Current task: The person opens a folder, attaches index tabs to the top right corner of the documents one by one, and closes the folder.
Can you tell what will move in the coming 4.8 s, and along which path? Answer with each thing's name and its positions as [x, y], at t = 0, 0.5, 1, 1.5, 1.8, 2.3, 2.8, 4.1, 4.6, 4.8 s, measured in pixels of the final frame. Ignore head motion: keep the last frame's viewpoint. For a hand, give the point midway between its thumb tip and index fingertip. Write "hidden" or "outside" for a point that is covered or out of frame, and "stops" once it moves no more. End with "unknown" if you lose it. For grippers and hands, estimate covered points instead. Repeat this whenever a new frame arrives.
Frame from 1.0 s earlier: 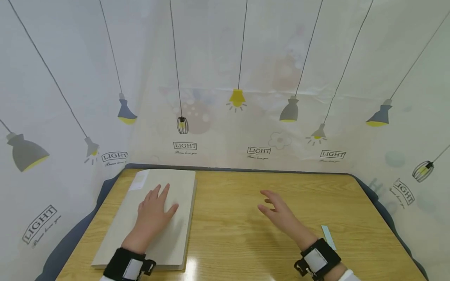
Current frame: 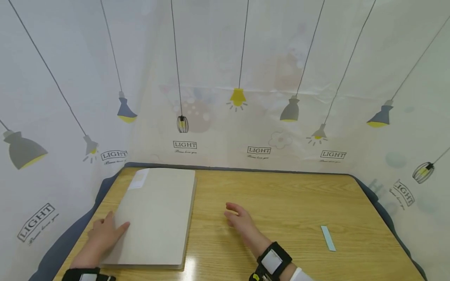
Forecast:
translucent beige folder with documents: [152, 214] [154, 216] [159, 217] [177, 219] [192, 221] [212, 223] [229, 227] [234, 228] stops
left hand: [126, 213] [129, 215] [133, 217] [151, 219] [164, 221] [185, 224] [201, 228] [206, 231] [226, 237] [230, 249]
right hand: [226, 204] [228, 206] [235, 204] [246, 203] [254, 203] [266, 204] [275, 205] [278, 205] stops

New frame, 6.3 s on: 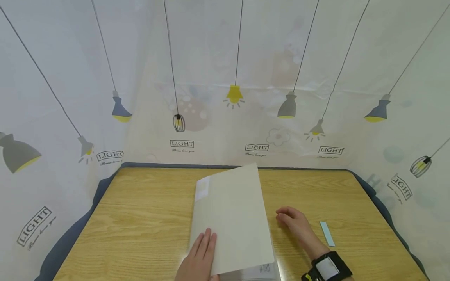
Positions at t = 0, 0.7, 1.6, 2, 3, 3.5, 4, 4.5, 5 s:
translucent beige folder with documents: [231, 224] [228, 224] [210, 229] [199, 225] [197, 225] [199, 226] stops
right hand: [276, 209] [268, 224] [268, 225] [270, 227] stops

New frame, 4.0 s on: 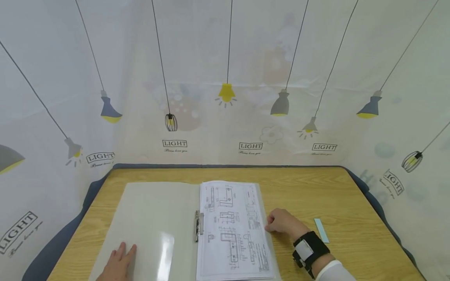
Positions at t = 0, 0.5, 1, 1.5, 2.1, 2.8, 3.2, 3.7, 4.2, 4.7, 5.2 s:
left hand: [143, 255] [147, 255] [147, 255] [153, 247] [209, 244] [247, 227] [251, 209] [228, 203] [208, 206] [205, 213] [205, 212]

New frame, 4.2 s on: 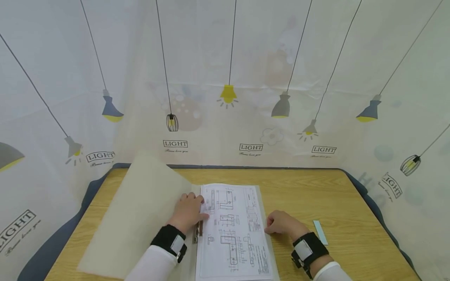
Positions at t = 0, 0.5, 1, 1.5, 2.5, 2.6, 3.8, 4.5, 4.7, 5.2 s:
light blue index tab pad: [321, 233] [321, 233] [321, 233] [321, 233] [321, 233] [318, 228] [317, 228] [279, 214] [275, 217] [268, 220]
left hand: [208, 206] [205, 214] [205, 213] [204, 212] [205, 211] [204, 211] [204, 212] [204, 214] [205, 214] [225, 211]
right hand: [266, 226] [266, 227] [267, 226] [267, 226] [308, 220] [311, 222] [313, 226] [276, 212] [271, 214] [263, 218]

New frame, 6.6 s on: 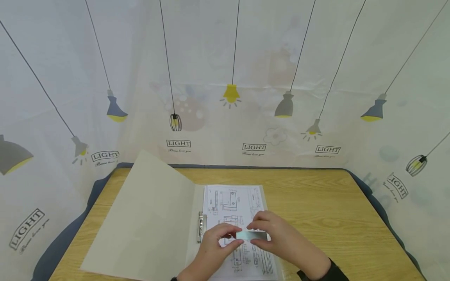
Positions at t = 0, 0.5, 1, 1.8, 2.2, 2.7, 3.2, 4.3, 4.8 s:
light blue index tab pad: [251, 235] [248, 234] [245, 234] [245, 234] [246, 235] [247, 237] [250, 248] hidden hidden
single light blue index tab: hidden hidden hidden hidden [243, 230] [245, 228] [260, 215] [263, 213] [263, 212]
left hand: [243, 231] [241, 229] [240, 229] [241, 231] [242, 231] [242, 233] [243, 244] outside unknown
right hand: [249, 232] [248, 232] [248, 230] [246, 227] [247, 225] [246, 223] [255, 212] [259, 210] [259, 210]

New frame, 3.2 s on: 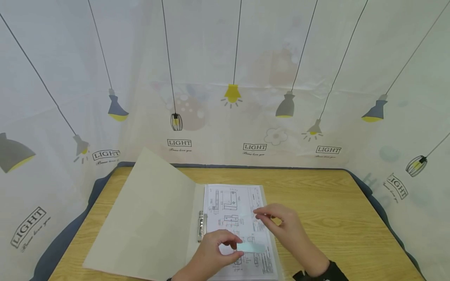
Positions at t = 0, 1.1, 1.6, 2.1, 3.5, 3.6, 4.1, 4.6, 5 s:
single light blue index tab: [260, 215] [263, 212] [263, 212] [265, 212] [265, 208] [265, 208] [264, 207] [269, 203] [266, 195]
left hand: [243, 244] outside unknown
right hand: [256, 212] [259, 210] [259, 209] [261, 209] [261, 205] [261, 205] [261, 204] [263, 197] [262, 191]

